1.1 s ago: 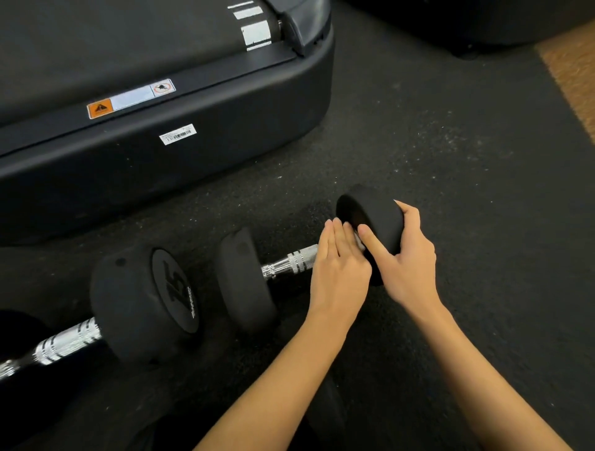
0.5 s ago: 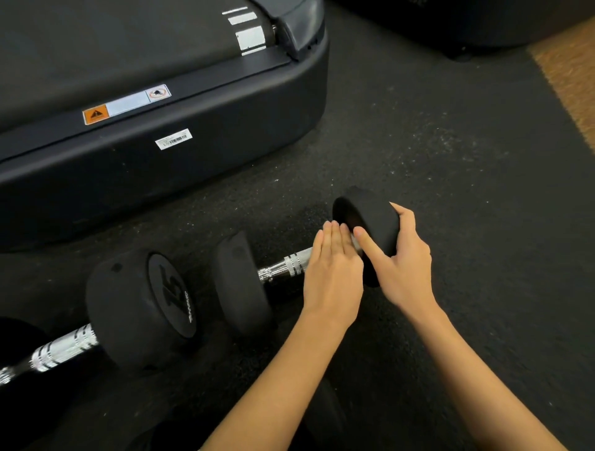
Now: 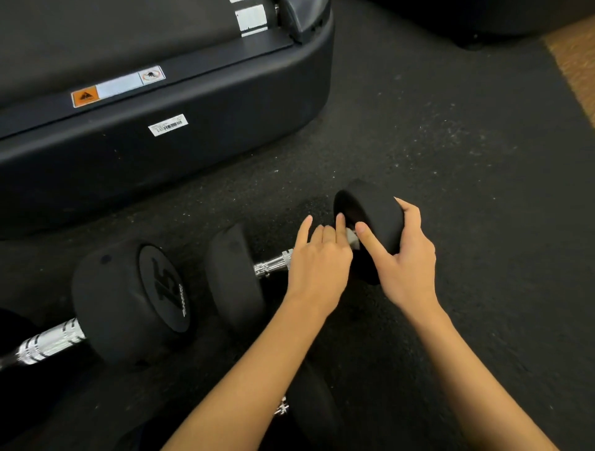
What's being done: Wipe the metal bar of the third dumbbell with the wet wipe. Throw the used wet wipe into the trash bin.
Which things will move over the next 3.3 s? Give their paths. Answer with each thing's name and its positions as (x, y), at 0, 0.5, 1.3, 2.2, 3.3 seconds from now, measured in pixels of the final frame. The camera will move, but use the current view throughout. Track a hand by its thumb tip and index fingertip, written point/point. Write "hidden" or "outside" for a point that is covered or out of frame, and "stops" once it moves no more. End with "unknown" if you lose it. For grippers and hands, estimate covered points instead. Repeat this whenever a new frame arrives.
white wet wipe: (351, 238) (340, 245) (337, 247) (301, 245) hidden
left hand: (332, 252)/(335, 211) (329, 253)/(322, 242) (331, 252)/(316, 237) (296, 242)/(300, 225) unknown
right hand: (360, 225)/(387, 200) (360, 228)/(389, 201) (359, 229)/(389, 197) (365, 201)/(395, 162) unknown

